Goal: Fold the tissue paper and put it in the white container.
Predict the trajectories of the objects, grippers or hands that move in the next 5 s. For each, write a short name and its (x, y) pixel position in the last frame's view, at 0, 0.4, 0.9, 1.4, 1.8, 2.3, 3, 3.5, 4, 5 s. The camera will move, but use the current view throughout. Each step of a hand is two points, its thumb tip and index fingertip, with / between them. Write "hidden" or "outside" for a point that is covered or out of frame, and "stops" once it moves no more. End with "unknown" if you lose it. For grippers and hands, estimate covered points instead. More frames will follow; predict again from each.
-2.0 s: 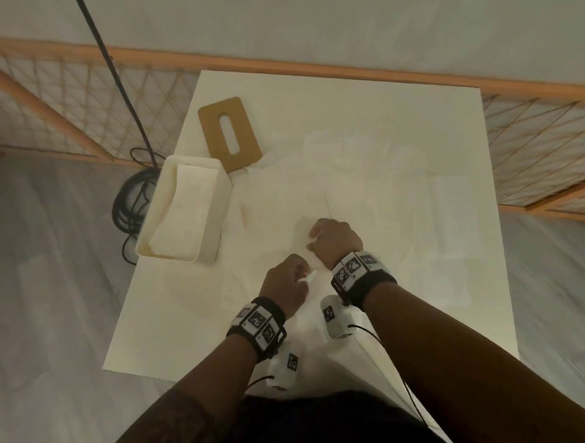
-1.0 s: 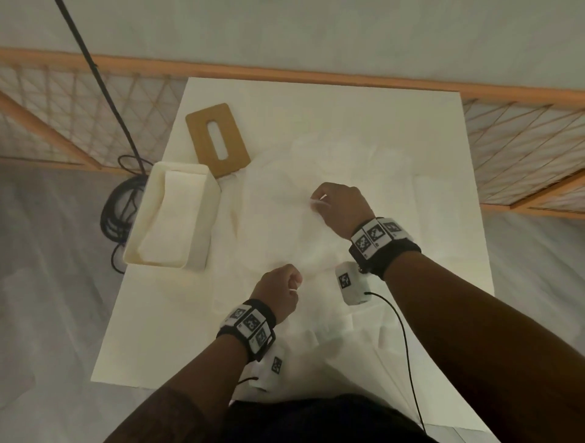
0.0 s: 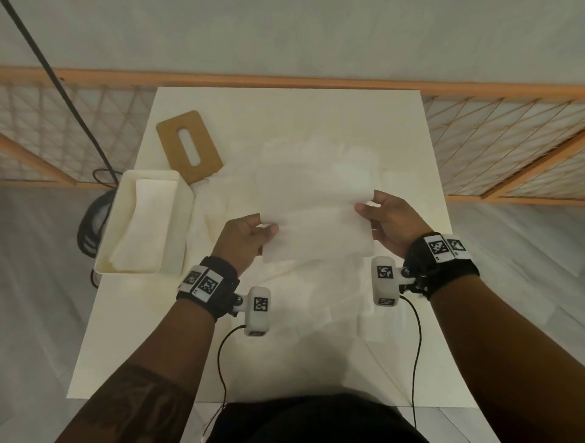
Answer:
white tissue sheet: (317, 212) (305, 229) (313, 270) (312, 285) (309, 284) (299, 288) (299, 288) (299, 288) hidden hidden
white tissue sheet: hidden hidden hidden hidden (267, 218) (266, 213) (304, 228) (306, 233) (320, 271) (305, 283)
left hand: (276, 228)/(281, 221) (254, 221)/(262, 220) (258, 260)/(273, 264) (280, 286)/(272, 280) (278, 283)/(276, 276) (270, 260)/(264, 254) (280, 224)/(278, 217) (276, 237)/(274, 234) (276, 256)/(288, 262) (291, 263)/(289, 258)
right hand: (356, 208)/(347, 198) (348, 218)/(337, 213) (358, 230)/(341, 240) (344, 269)/(344, 255) (335, 264)/(334, 249) (295, 205)/(301, 214) (346, 201)/(325, 225) (343, 228)/(335, 219) (348, 243)/(344, 245) (306, 237)/(316, 216)

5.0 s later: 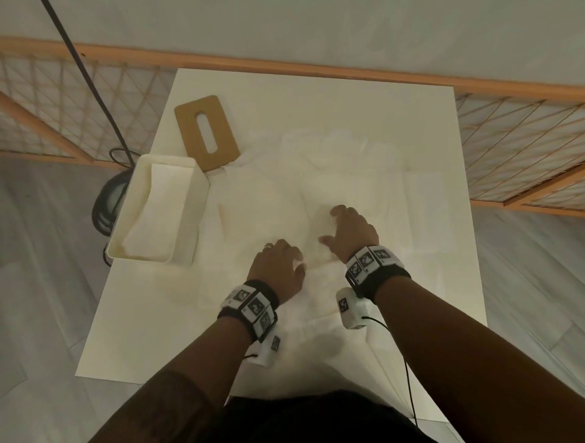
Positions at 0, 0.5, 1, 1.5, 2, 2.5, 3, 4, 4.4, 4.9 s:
white tissue sheet: (292, 210) (312, 217) (313, 212) (322, 225) (324, 229) (334, 267) (325, 284) (317, 289) (317, 289) hidden
white tissue sheet: hidden hidden hidden hidden hidden hidden hidden (298, 207) (336, 236) (351, 288)
left hand: (304, 262)/(301, 256) (302, 187)/(288, 170) (290, 204)/(288, 191) (277, 208)/(281, 203) (273, 226)/(293, 219) (294, 259)/(294, 250) (290, 292)/(293, 281) (258, 214)/(268, 228) (287, 235)/(291, 225) (273, 262)/(289, 261)
right hand: (321, 236)/(332, 215) (339, 217)/(330, 212) (339, 200)/(351, 197) (352, 201)/(346, 198) (371, 217)/(358, 208) (368, 254)/(364, 245) (362, 266)/(359, 251) (336, 213)/(335, 213) (377, 238)/(359, 227) (392, 258)/(370, 249)

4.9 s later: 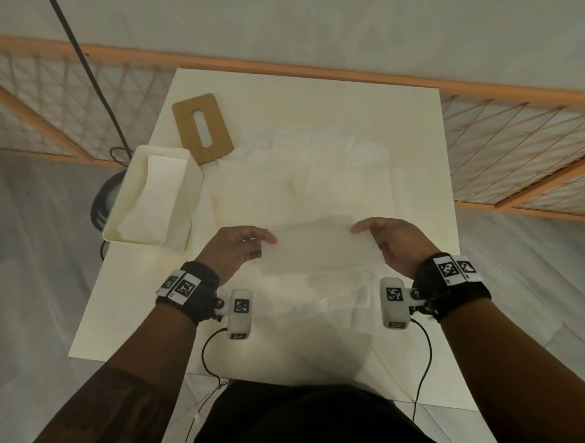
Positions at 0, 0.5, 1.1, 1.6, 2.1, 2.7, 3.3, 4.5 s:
white tissue sheet: (320, 248) (293, 280) (321, 254) (321, 254) (321, 254) (321, 254) (321, 254) hidden
white tissue sheet: hidden hidden hidden (344, 192) (338, 193) (347, 185) (323, 219) (325, 263)
left hand: (261, 246)/(275, 244) (278, 287)/(280, 285) (290, 275)/(294, 249) (313, 263)/(311, 250) (309, 262)/(315, 247) (323, 193)/(314, 200) (265, 229)/(286, 224) (312, 265)/(310, 245)
right hand: (374, 244)/(353, 235) (354, 273)/(344, 271) (327, 238)/(323, 222) (318, 223)/(317, 216) (368, 166)/(368, 167) (381, 161)/(369, 165) (361, 217)/(347, 210) (315, 213)/(314, 196)

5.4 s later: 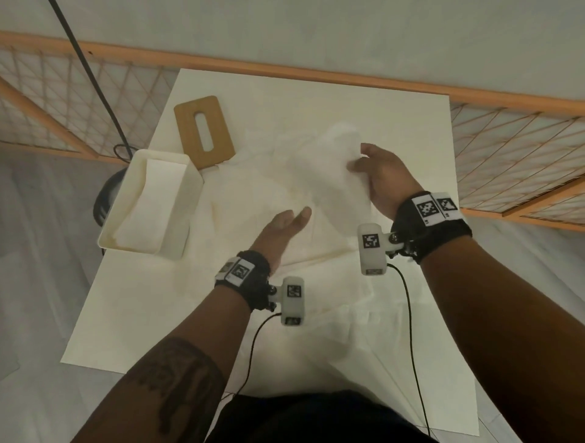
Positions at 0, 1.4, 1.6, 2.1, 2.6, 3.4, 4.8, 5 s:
white tissue sheet: (334, 178) (319, 249) (323, 263) (323, 277) (323, 282) (323, 282) hidden hidden
white tissue sheet: hidden hidden hidden hidden (328, 191) (329, 207) (325, 277) (320, 275)
left hand: (310, 208)/(299, 211) (275, 238)/(286, 241) (286, 263)/(292, 257) (285, 289)/(286, 283) (307, 291)/(306, 261) (293, 211)/(295, 203) (282, 278)/(289, 270) (283, 288)/(289, 281)
right hand: (348, 168)/(343, 154) (362, 210)/(351, 224) (357, 247)/(351, 237) (352, 241)/(351, 240) (308, 219)/(313, 201) (358, 188)/(354, 192) (351, 251)/(343, 244) (348, 249)/(341, 245)

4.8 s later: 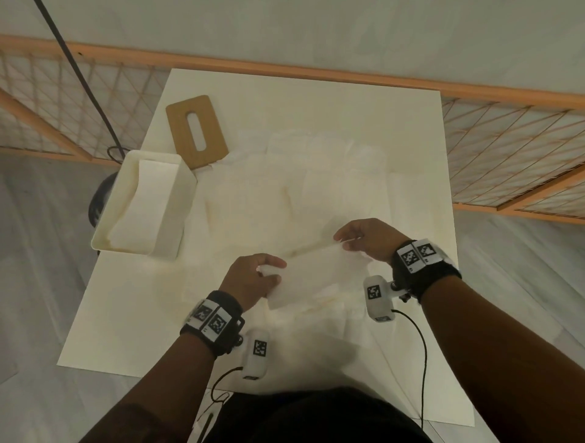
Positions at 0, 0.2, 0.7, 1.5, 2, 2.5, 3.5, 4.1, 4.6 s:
white tissue sheet: hidden hidden (327, 189) (311, 190) (317, 197) (308, 226) (295, 224) (319, 253) (313, 277)
left hand: (277, 276)/(284, 267) (278, 286)/(284, 278) (294, 281)/(294, 256) (307, 201)/(296, 194) (308, 185)/(309, 178) (294, 217)/(305, 202) (264, 211)/(269, 218) (279, 248)/(279, 249) (278, 277)/(279, 265)
right hand: (345, 247)/(337, 241) (342, 245)/(335, 242) (325, 208)/(332, 183) (327, 195)/(321, 182) (321, 173)/(320, 151) (326, 169)/(317, 164) (338, 215)/(333, 200) (347, 234)/(350, 228) (343, 259)/(351, 248)

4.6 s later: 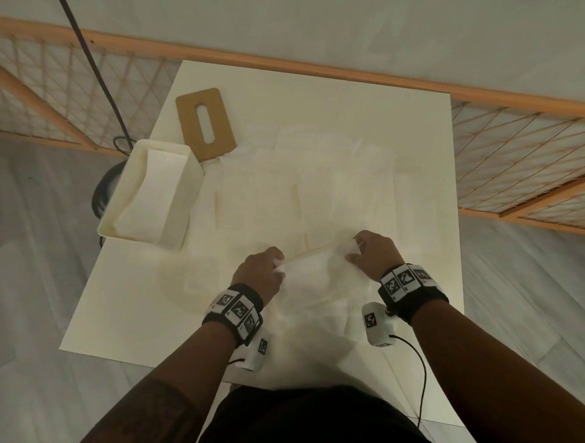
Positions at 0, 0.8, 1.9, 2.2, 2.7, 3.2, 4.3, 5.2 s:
white tissue sheet: hidden (322, 206) (316, 207) (320, 206) (321, 242) (321, 275) (308, 268) (308, 268)
left hand: (281, 272)/(283, 260) (288, 270)/(289, 256) (290, 193)/(286, 197) (271, 206)/(281, 196) (268, 235)/(286, 235) (280, 285)/(286, 284) (301, 276)/(294, 256) (291, 167)/(294, 153)
right hand: (347, 256)/(355, 246) (305, 228)/(308, 226) (377, 164)/(341, 189) (346, 208)/(343, 198) (375, 222)/(352, 223) (353, 265)/(343, 262) (303, 216)/(300, 211) (332, 190)/(327, 190)

